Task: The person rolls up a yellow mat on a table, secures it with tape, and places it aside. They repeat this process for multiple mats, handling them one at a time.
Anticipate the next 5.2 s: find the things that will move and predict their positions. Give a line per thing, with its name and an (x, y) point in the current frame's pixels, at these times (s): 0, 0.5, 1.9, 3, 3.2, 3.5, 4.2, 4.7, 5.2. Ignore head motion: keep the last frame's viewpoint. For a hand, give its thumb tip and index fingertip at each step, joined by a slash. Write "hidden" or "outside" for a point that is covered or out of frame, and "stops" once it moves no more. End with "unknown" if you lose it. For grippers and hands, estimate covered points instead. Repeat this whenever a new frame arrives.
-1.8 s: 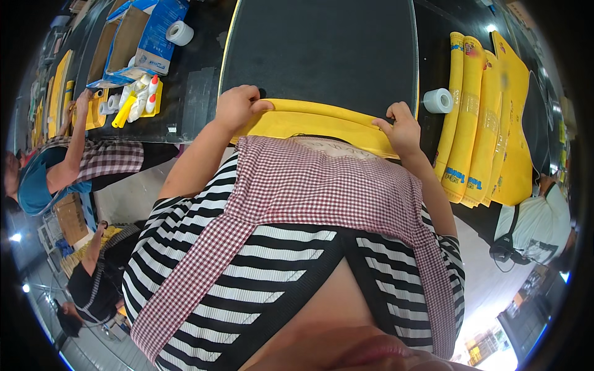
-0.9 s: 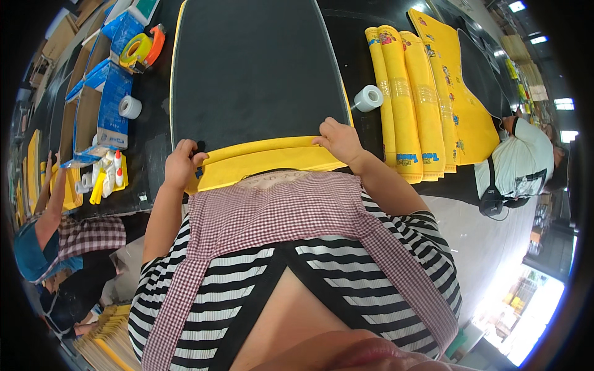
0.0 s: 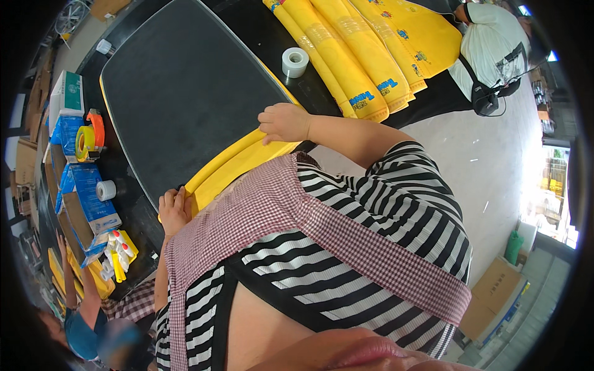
yellow cartoon mat with black backing: (186, 97) (183, 104) (165, 95) (195, 123) (197, 127) (199, 127) (199, 130) (194, 122) (189, 103)
left hand: (186, 199)/(182, 188) (176, 179)/(174, 178) (176, 134)/(171, 129) (189, 193)/(183, 187) (168, 212)/(167, 208) (168, 215)/(167, 211) (174, 195)/(153, 198) (172, 176)/(167, 171) (179, 148)/(155, 141)
right hand: (266, 141)/(266, 130) (261, 115)/(259, 113) (238, 112)/(226, 85) (273, 148)/(256, 138) (294, 136)/(280, 128) (296, 130)/(288, 122) (277, 127)/(263, 105) (263, 124)/(251, 109) (227, 108)/(222, 80)

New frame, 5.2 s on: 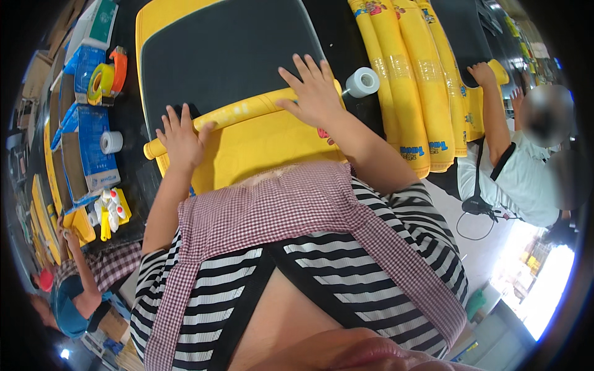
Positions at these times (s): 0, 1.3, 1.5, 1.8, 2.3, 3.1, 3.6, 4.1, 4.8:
yellow cartoon mat with black backing: (237, 79) (252, 116) (251, 118) (247, 112) (241, 104) (238, 102) (229, 115) (229, 115) (231, 82)
left hand: (210, 123)/(184, 106) (233, 172)/(222, 153) (236, 173)/(223, 150) (231, 165)/(223, 146) (219, 132)/(219, 122) (217, 125)/(212, 112) (168, 162)/(156, 160) (164, 149)/(147, 147) (231, 96)/(225, 71)
right hand: (278, 101)/(282, 68) (289, 156)/(293, 133) (281, 160)/(285, 121) (275, 140)/(279, 106) (262, 129)/(264, 113) (319, 86)/(316, 80) (336, 100)/(335, 87) (304, 110)/(292, 96) (330, 43)/(327, 32)

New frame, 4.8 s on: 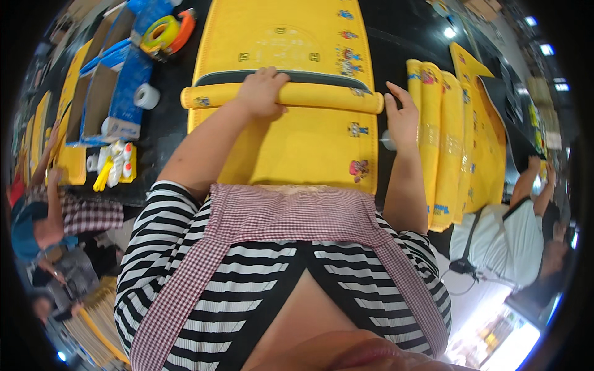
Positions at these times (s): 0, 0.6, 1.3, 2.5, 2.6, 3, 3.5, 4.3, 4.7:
yellow cartoon mat with black backing: (288, 94) (286, 134) (280, 136) (282, 151) (281, 149) (280, 144) (278, 118) (280, 79) (285, 100)
roll of clear tape: (388, 140) (395, 149) (302, 121) (296, 181) (292, 179) (290, 154) (299, 102) (302, 55) (301, 141)
left hand: (282, 106)/(286, 80) (280, 147)/(283, 122) (287, 146)/(279, 97) (298, 130)/(297, 126) (297, 129)/(292, 122) (266, 151)/(268, 140) (274, 133)/(272, 98) (281, 89)/(280, 71) (279, 116)/(281, 94)
right hand: (386, 96)/(387, 85) (410, 140)/(406, 135) (293, 119)/(290, 114) (292, 171)/(298, 128) (293, 169)/(298, 127) (293, 149)/(297, 106) (292, 105)/(286, 87) (298, 56)/(296, 54) (295, 139)/(291, 116)

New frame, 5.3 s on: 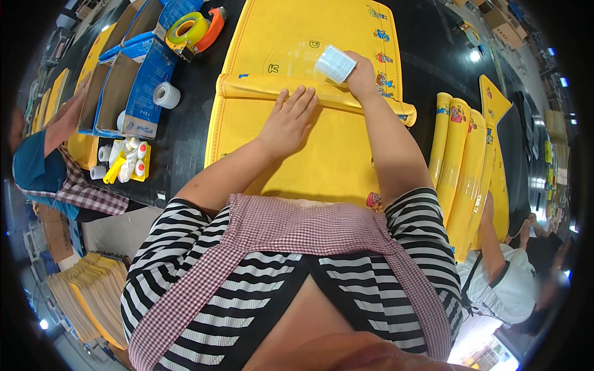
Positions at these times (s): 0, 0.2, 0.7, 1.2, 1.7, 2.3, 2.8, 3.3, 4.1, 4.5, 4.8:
yellow cartoon mat with black backing: (320, 96) (319, 75) (315, 109) (316, 120) (316, 91) (333, 123) (482, 177) (481, 176) (480, 197) stops
roll of clear tape: (335, 64) (337, 69) (321, 141) (316, 94) (312, 106) (360, 177) (467, 219) (458, 210) (417, 175) (416, 182) (416, 182)
left hand: (308, 126)/(316, 100) (313, 86)/(316, 62) (303, 116)/(309, 97) (284, 119)/(293, 100) (295, 90)/(303, 77) (346, 120)/(328, 105) (293, 185)/(305, 170) (251, 216)/(259, 204) (256, 210)/(255, 207) (146, 170)/(135, 166) (145, 160)/(146, 148)
right hand: (336, 66)/(334, 60) (334, 67)/(332, 60) (318, 131)/(319, 123) (315, 90)/(315, 83) (309, 104)/(309, 95) (352, 171)/(351, 149) (458, 213)/(463, 201) (464, 206)/(467, 197) (405, 182)/(407, 169) (382, 204)/(387, 191) (368, 208)/(373, 199)

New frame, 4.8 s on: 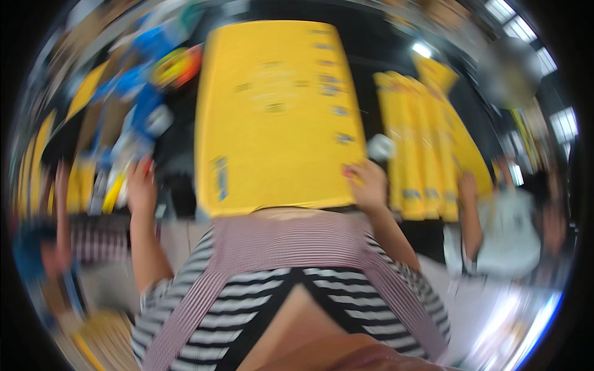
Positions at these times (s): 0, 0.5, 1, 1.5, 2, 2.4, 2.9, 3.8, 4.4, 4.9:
yellow cartoon mat with black backing: (274, 109) (274, 109) (274, 109) (274, 109) (274, 109) (274, 109) (281, 115) (279, 109) outside (312, 49)
white glue bottle with red cap: (142, 167) (405, 152) (454, 185) (462, 177) (492, 192) hidden hidden hidden hidden hidden
left hand: (149, 168)/(150, 157) (320, 171)/(333, 150) (253, 186)/(254, 175) (264, 192)/(266, 179) (261, 206)/(257, 196) (263, 213)/(267, 199) (224, 196)/(226, 187) (214, 181)/(221, 182) unknown
right hand: (350, 178)/(352, 169) (392, 154)/(395, 155) (448, 180)/(450, 177) (470, 175)/(478, 172) (338, 203)/(338, 192) (339, 200)/(340, 187) (348, 202)/(349, 183) (359, 178)/(355, 181) (555, 104)/(540, 54) outside

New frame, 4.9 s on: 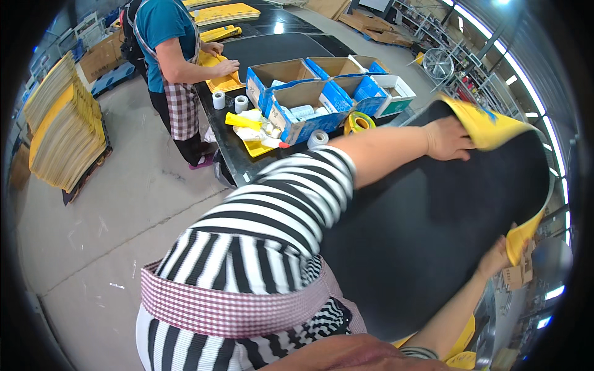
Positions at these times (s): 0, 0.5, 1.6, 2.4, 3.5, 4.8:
yellow cartoon mat with black backing: (427, 227) (380, 233) (374, 239) (382, 237) (378, 234) (362, 243)
left hand: (463, 164)/(480, 144) (311, 259)/(329, 257) (295, 256)/(301, 260) (315, 239)/(320, 239) (303, 245)/(299, 236) (309, 269)/(326, 267)
right hand: (505, 235)/(520, 231) (333, 303)/(351, 289) (335, 314)/(336, 312) (334, 320)/(350, 313) (354, 319)/(356, 322) (330, 301)/(340, 291)

